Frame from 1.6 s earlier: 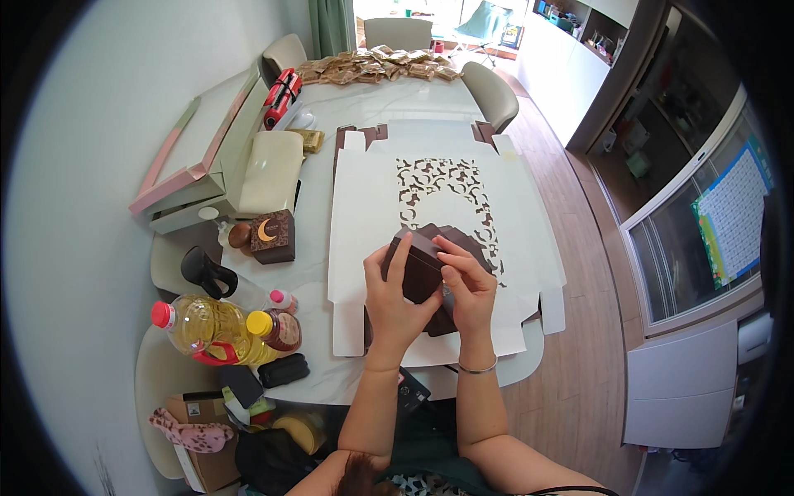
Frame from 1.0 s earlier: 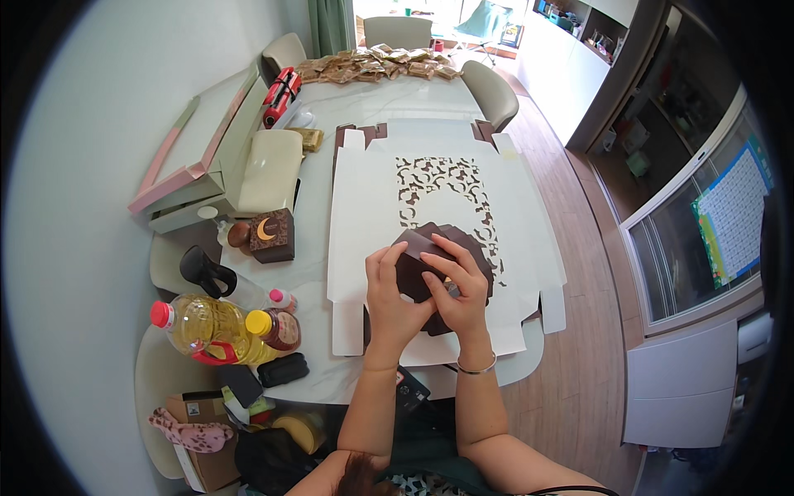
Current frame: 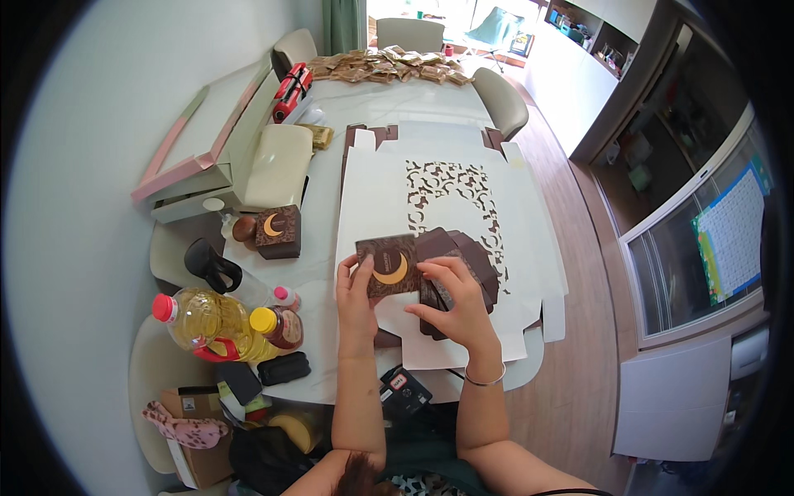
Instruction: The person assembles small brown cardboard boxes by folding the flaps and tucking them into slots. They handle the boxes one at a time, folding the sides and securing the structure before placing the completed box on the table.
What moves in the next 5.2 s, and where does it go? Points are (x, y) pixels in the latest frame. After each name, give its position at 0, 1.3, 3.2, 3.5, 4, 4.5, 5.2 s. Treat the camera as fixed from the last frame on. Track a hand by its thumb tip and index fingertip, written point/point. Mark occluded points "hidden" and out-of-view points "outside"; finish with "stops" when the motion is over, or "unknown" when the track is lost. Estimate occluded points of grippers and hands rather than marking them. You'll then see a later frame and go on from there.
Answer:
brown cardboard box with gold crescent: (388, 267) (262, 218) (268, 223) stops
brown cardboard box with gold crescent: (452, 278) (452, 278) (411, 251) (392, 259) (413, 267) (412, 260) (429, 275)
left hand: (370, 261)/(365, 250) (287, 249)/(273, 242) (425, 268)/(382, 244) (428, 282)/(408, 257) (421, 276)/(410, 260) (407, 262)/(384, 236) (410, 271)/(404, 239)
right hand: (411, 308)/(427, 251) (280, 242)/(299, 188) (447, 266)/(453, 241) (419, 301)/(419, 263) (429, 283)/(443, 252) (441, 268)/(448, 238) (451, 265)/(451, 254)

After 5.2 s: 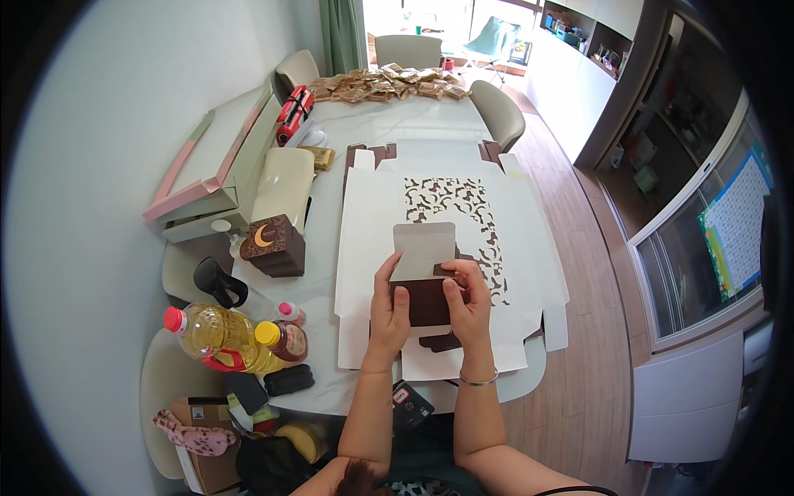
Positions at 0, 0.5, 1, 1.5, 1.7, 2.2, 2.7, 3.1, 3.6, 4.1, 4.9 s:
brown cardboard box with gold crescent: (423, 288) (430, 294) (442, 283) (434, 279) (438, 283) (434, 286) (435, 284) (433, 281) (427, 281) (424, 278) (445, 269)
left hand: (402, 284)/(398, 254) (404, 285)/(415, 279) (454, 321)/(416, 253) (444, 308)/(408, 257) (443, 309)/(415, 263) (442, 308)/(421, 267) (447, 304)/(418, 260) (442, 302)/(410, 256) (440, 299)/(410, 251) (444, 302)/(397, 251) (442, 304)/(409, 255)
right hand: (443, 278)/(445, 267) (445, 279)/(441, 263) (462, 271)/(492, 247) (454, 276)/(460, 251) (456, 274)/(454, 256) (443, 280)/(441, 261) (447, 282)/(444, 261) (440, 282)/(439, 261) (432, 288)/(430, 267) (431, 296)/(441, 260) (475, 264)/(480, 249)

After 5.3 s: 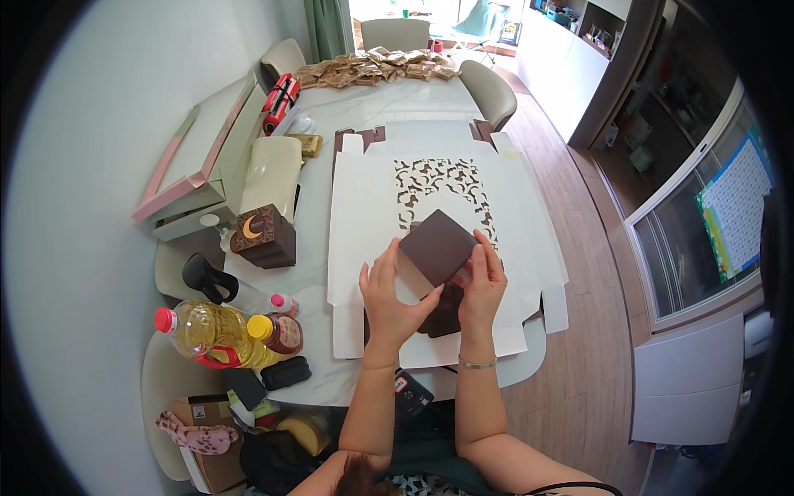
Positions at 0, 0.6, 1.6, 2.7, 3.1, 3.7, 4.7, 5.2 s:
brown cardboard box with gold crescent: (435, 252) (433, 253) (426, 235) (428, 259) (424, 264) (421, 270) (410, 271) (411, 270)
left hand: (434, 290)/(397, 240) (430, 290)/(395, 241) (425, 273)/(393, 242) (390, 264)/(400, 241) (402, 266)/(404, 250) (414, 272)/(396, 252) (389, 266)/(379, 252) (395, 263)/(387, 252)
right hand: (476, 246)/(473, 233) (479, 247)/(469, 237) (440, 261)/(462, 228) (451, 254)/(449, 239) (441, 259)/(436, 244) (450, 256)/(440, 248) (412, 280)/(415, 248) (416, 279)/(419, 248)

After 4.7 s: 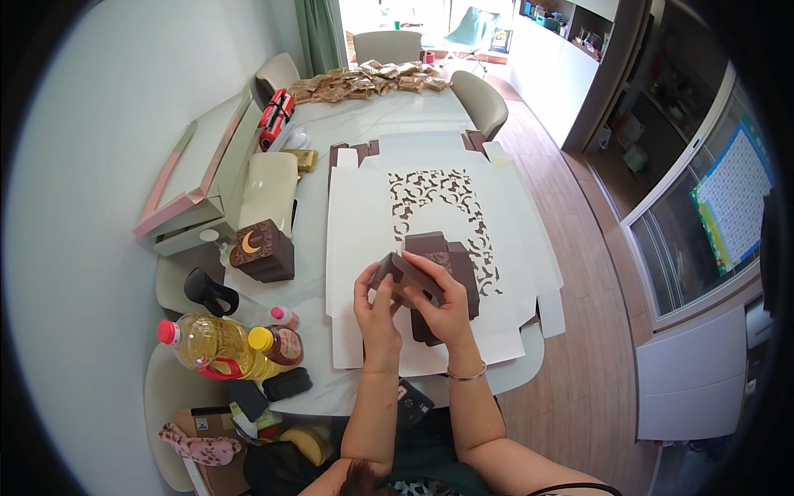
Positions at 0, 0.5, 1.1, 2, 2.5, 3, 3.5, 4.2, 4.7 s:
left hand: (386, 277)/(375, 263) (391, 274)/(383, 264) (399, 279)/(378, 264) (394, 276)/(381, 262) (411, 280)/(385, 276) (388, 277)/(375, 268) (360, 271)/(376, 270) (361, 272)/(376, 270) (369, 272)/(376, 271)
right hand: (408, 290)/(410, 258) (411, 289)/(414, 258) (415, 282)/(409, 259) (418, 281)/(410, 260) (423, 275)/(422, 260) (411, 284)/(405, 265) (397, 309)/(388, 282) (398, 297)/(392, 276) (403, 295)/(397, 279)

